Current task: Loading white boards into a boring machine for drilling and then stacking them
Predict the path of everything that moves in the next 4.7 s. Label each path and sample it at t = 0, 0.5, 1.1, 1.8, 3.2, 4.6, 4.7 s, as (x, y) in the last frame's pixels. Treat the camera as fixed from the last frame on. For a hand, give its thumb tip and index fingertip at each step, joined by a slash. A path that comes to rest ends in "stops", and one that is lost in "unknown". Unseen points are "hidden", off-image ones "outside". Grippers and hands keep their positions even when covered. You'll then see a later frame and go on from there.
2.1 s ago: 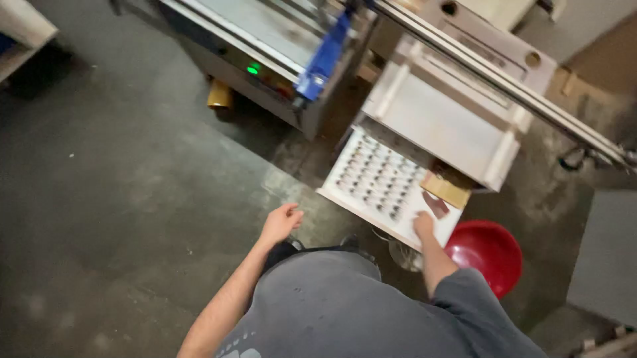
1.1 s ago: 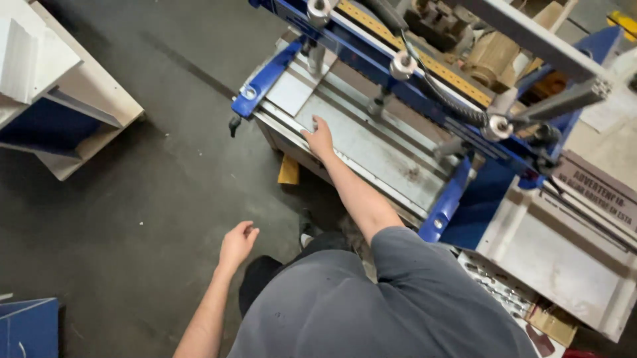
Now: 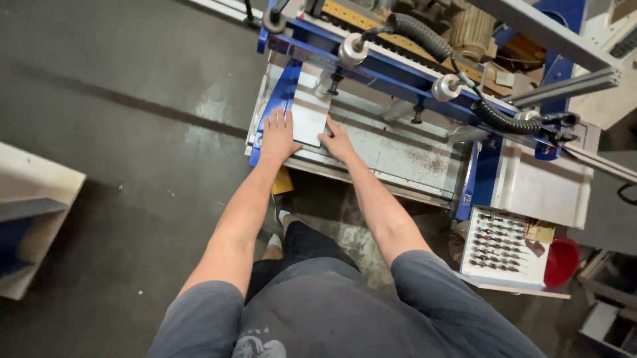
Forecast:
white rectangular board: (311, 111) (313, 112) (312, 109) (317, 109) (312, 108) (300, 132) (302, 131)
silver cylindrical hold-down clamp: (353, 51) (353, 51) (353, 51) (353, 51) (353, 51) (345, 63) (341, 56)
left hand: (301, 147)/(288, 111) (298, 140)/(292, 109) (297, 142)/(290, 110) (297, 124)/(294, 107) (293, 133)/(289, 109) (299, 171)/(283, 153) (303, 171)/(287, 155)
right hand: (317, 135)/(327, 116) (321, 135)/(330, 116) (319, 138)/(328, 118) (323, 134)/(332, 114) (318, 135)/(327, 116) (339, 82)/(368, 56) (328, 72)/(358, 59)

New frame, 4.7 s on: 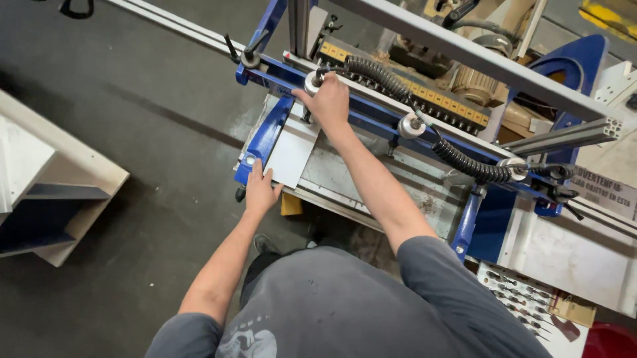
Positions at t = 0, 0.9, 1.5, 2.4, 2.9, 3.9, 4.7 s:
white rectangular board: (294, 150) (294, 151) (285, 171) (234, 232) (288, 186) (300, 144) (301, 136)
left hand: (283, 185)/(271, 169) (278, 174)/(278, 181) (271, 193)/(264, 190) (233, 236)/(222, 234) (291, 184)/(281, 187) (274, 186)/(292, 154) (291, 166)/(298, 143)
right hand: (292, 94)/(323, 85) (301, 135)/(308, 132) (309, 147)/(319, 137) (296, 169)/(301, 171) (293, 175)/(301, 172) (307, 141)/(315, 139) (299, 106)/(294, 118)

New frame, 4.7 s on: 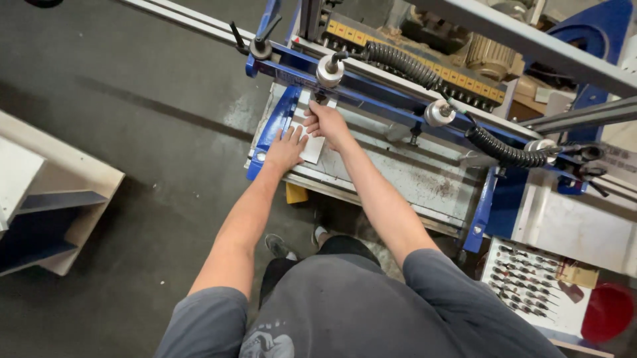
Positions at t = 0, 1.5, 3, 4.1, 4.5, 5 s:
white rectangular board: (310, 129) (310, 124) (309, 126) (312, 125) (316, 126) (326, 139)
left hand: (301, 161)/(307, 137) (296, 156)/(297, 131) (297, 156)/(297, 132) (299, 157)/(299, 132) (303, 158)/(300, 133) (314, 148)/(297, 142)
right hand: (311, 102)/(306, 114) (309, 151)/(324, 128) (308, 152)/(323, 129) (311, 151)/(326, 128) (314, 163)/(322, 135) (327, 161)/(343, 147)

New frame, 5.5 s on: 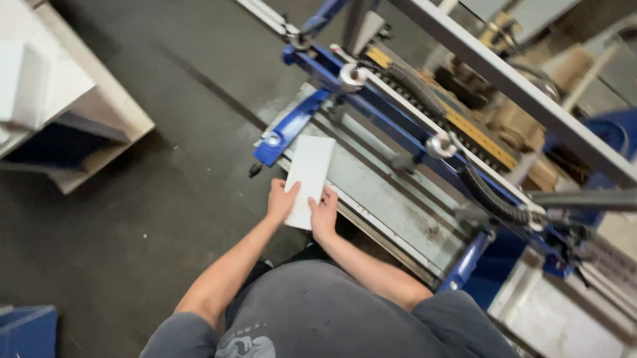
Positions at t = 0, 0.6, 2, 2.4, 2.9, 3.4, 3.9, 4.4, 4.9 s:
white rectangular board: (309, 182) outside outside outside outside outside outside outside outside
left hand: (298, 183)/(286, 184) outside outside outside outside outside outside outside outside
right hand: (310, 198)/(325, 188) (88, 319)/(90, 313) outside outside outside outside outside outside outside

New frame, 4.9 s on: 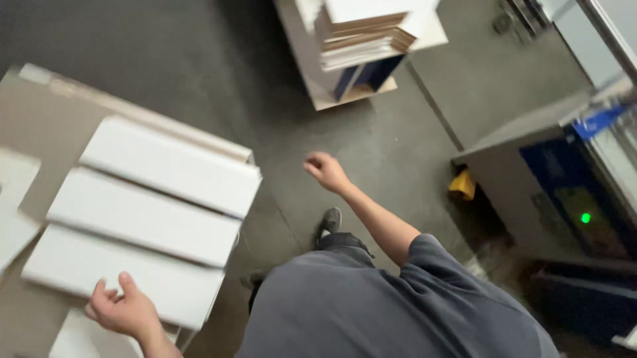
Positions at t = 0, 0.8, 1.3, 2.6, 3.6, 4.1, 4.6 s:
left hand: (122, 276)/(98, 282) (431, 46)/(424, 30) (430, 15)/outside (603, 152)/(592, 153) (614, 143)/(624, 128) (596, 140)/(606, 128) (597, 140)/(607, 128)
right hand: (304, 166)/(306, 159) (433, 100)/(428, 103) (489, 67)/(484, 72) (623, 153)/(622, 156) (625, 144)/(627, 138) (610, 148)/(622, 144) (617, 145)/(628, 141)

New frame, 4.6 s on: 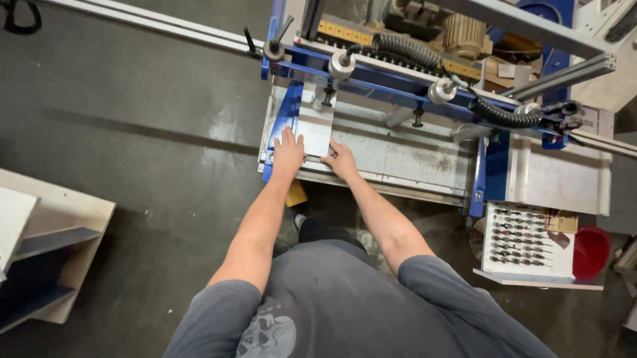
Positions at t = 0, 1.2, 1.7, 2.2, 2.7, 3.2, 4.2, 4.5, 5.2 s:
white rectangular board: (316, 123) (315, 123) (315, 123) (314, 122) (319, 124) (336, 127) (324, 226) (336, 243) (324, 158)
left hand: (304, 155)/(300, 135) (305, 155)/(300, 135) (305, 155)/(300, 136) (303, 154)/(299, 135) (306, 156)/(301, 137) (316, 149)/(310, 136) (323, 233)/(315, 218) (316, 228)/(323, 223) (304, 188)/(301, 188)
right hand: (319, 158)/(329, 137) (320, 160)/(331, 136) (319, 160)/(330, 136) (318, 160)/(329, 136) (320, 161)/(332, 136) (336, 162)/(347, 137) (339, 229)/(345, 214) (352, 234)/(339, 226) (329, 169)/(338, 162)

